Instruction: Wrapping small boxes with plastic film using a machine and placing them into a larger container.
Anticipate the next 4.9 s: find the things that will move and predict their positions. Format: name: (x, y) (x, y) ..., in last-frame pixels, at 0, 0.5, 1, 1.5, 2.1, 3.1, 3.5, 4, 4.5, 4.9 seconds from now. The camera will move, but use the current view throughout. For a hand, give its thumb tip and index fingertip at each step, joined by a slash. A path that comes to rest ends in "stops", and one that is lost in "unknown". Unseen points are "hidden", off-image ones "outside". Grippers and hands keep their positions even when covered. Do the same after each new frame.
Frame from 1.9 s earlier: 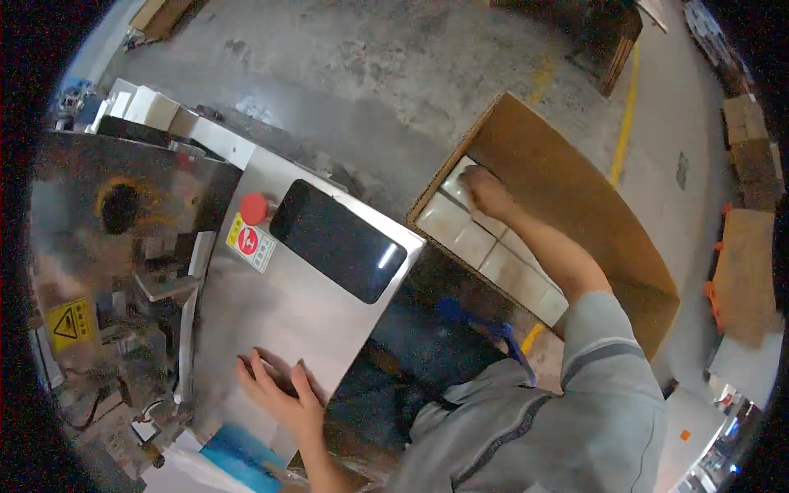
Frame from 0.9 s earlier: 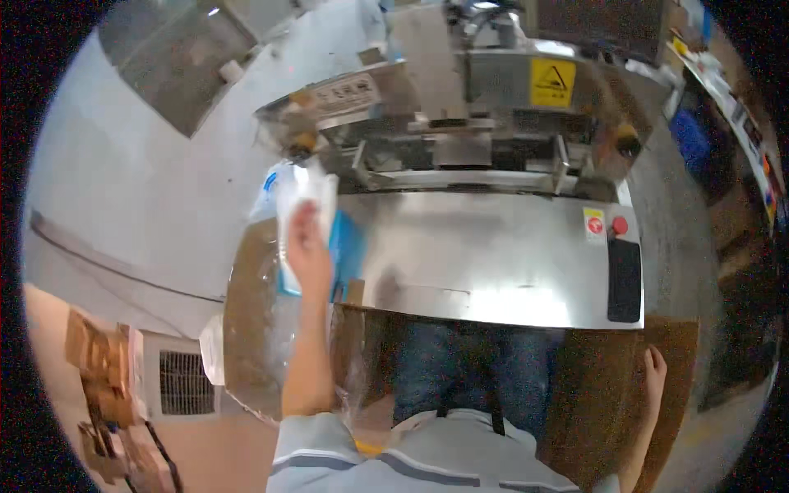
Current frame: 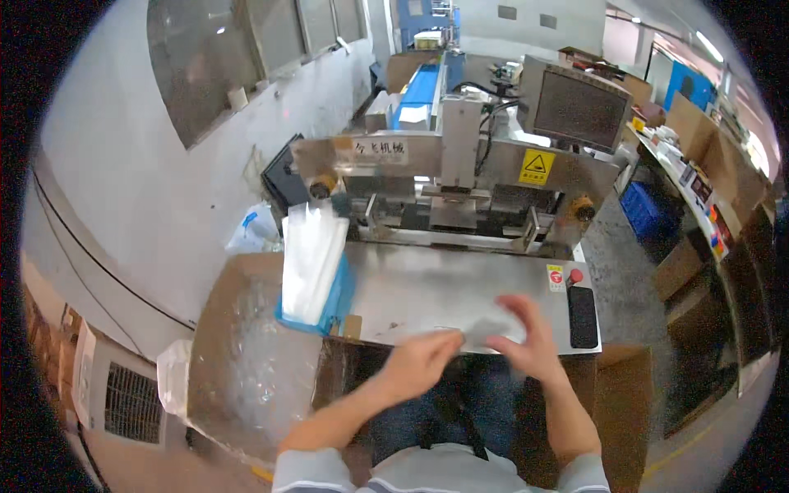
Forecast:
clear plastic bag: (481, 333) (474, 359) (481, 344) (449, 298) (448, 258) (454, 255) (454, 255) hidden hidden hidden
left hand: (453, 344)/(459, 336) (464, 357)/(466, 335) (456, 343)/(453, 338) (437, 267)/(436, 266) (444, 220)/(446, 213) (470, 316)/(449, 290) (458, 308)/(427, 282) (455, 308)/(425, 282) (443, 290)/(416, 273) (442, 260)/(438, 269)
right hand: (504, 327)/(515, 307) (484, 362)/(491, 355) (512, 354)/(517, 350) (483, 273)/(485, 276) (459, 242)/(464, 225) (463, 229)/(469, 212) (460, 219)/(470, 217) (495, 275)/(499, 256) (494, 287)/(500, 271) (475, 277)/(484, 263)

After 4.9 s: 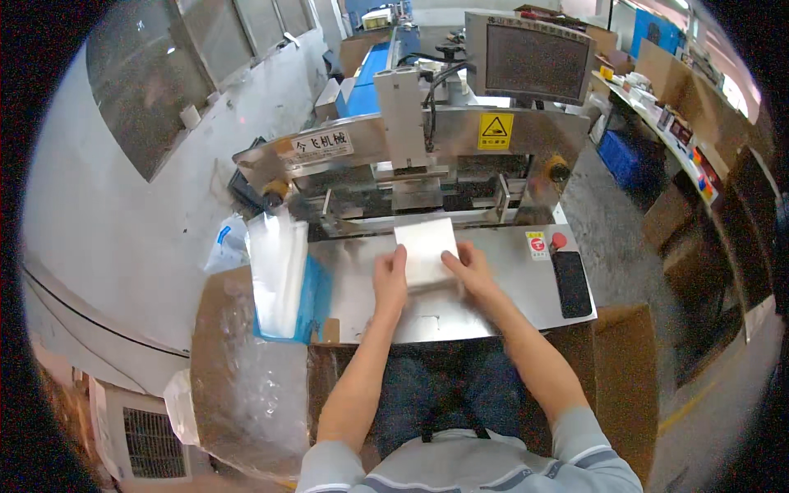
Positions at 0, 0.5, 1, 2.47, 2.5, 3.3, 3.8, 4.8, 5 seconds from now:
white wrapped tissue pack: (427, 251) (479, 308) (525, 310) (536, 387) (526, 383) hidden hidden hidden hidden
clear plastic bag: hidden hidden hidden hidden hidden (266, 274) (446, 331) (458, 354) (456, 341)
left hand: (405, 249)/(405, 258) (476, 268)/(481, 264) (393, 233)/(398, 232) (278, 332)/(273, 329) (249, 334)/(246, 334) (248, 267)/(244, 267) (410, 333)/(417, 323) (439, 348)/(431, 345) (432, 330)/(429, 328)
right hand: (444, 260)/(453, 242) (499, 324)/(497, 278) (539, 333)/(547, 282) (534, 411)/(534, 413) (526, 406)/(526, 410) (605, 375)/(607, 368) (490, 324)/(498, 291) (488, 355)/(494, 351) (485, 332)/(492, 328)

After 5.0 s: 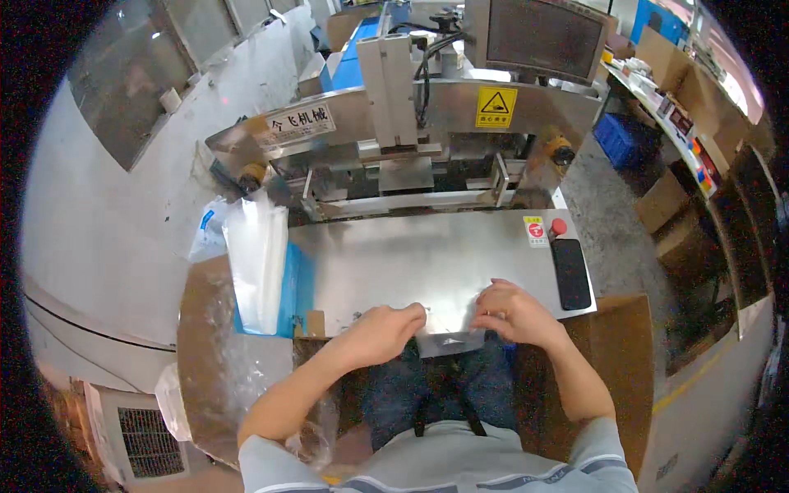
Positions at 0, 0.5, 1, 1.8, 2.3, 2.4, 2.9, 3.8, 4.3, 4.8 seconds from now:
clear plastic bag: (449, 335) (419, 282) (410, 230) (405, 221) (408, 224) (410, 225) hidden hidden hidden hidden
white wrapped tissue pack: hidden hidden hidden hidden hidden hidden (412, 221) (408, 237) (484, 304) (544, 298)
left hand: (423, 324)/(419, 321) (397, 240)/(390, 245) (402, 188)/(391, 183) (445, 293)/(420, 265) (435, 292)/(405, 265) (430, 291)/(392, 265) (420, 289)/(382, 265) (398, 236)/(382, 231) (427, 260)/(431, 258) (536, 306)/(524, 250)
right hand: (480, 326)/(487, 322) (450, 245)/(455, 247) (430, 190)/(437, 185) (419, 210)/(416, 180) (413, 188)/(417, 174) (412, 186)/(416, 174) (437, 203)/(441, 181) (428, 235)/(434, 229) (506, 337)/(507, 269) (573, 310)/(559, 289)

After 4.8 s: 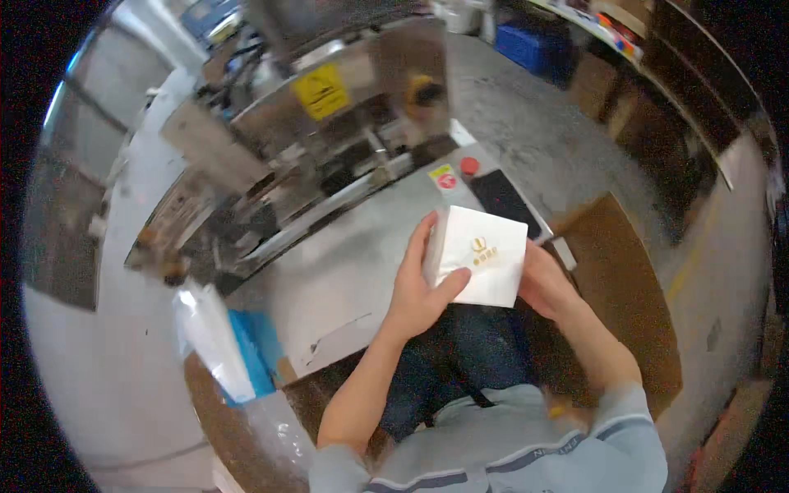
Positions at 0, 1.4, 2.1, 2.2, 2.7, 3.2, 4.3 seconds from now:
left hand: (469, 272)/(433, 217) (245, 268)/(241, 264) (305, 216)/(297, 216) (301, 220)/(297, 220) (198, 430)/(201, 425) (344, 232)/(329, 220) (199, 341)/(199, 342)
right hand: (516, 257)/(498, 235) (584, 319)/(581, 315) (601, 275)/(594, 276) (599, 273)/(592, 273) (587, 258)/(584, 250) (463, 266)/(460, 257) (464, 262)/(462, 254)

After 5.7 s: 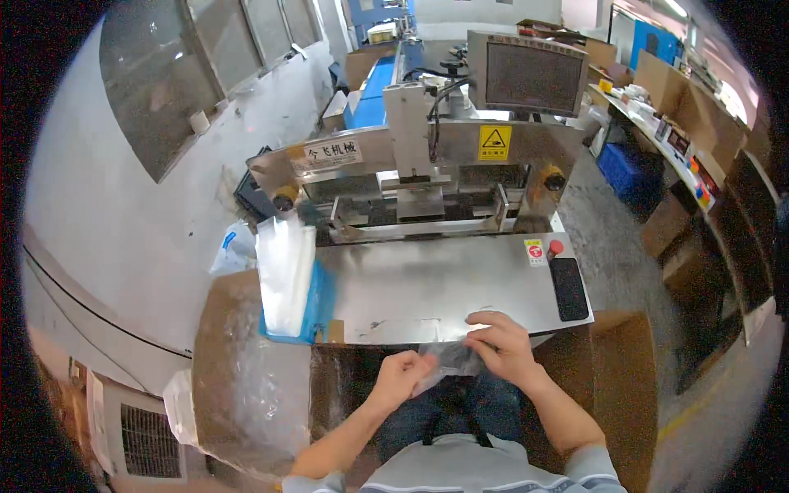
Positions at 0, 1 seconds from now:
clear plastic bag: (446, 362) (441, 316)
left hand: (436, 363)/(431, 372) (416, 293)/(408, 291)
right hand: (473, 343)/(477, 337) (472, 295)/(473, 295)

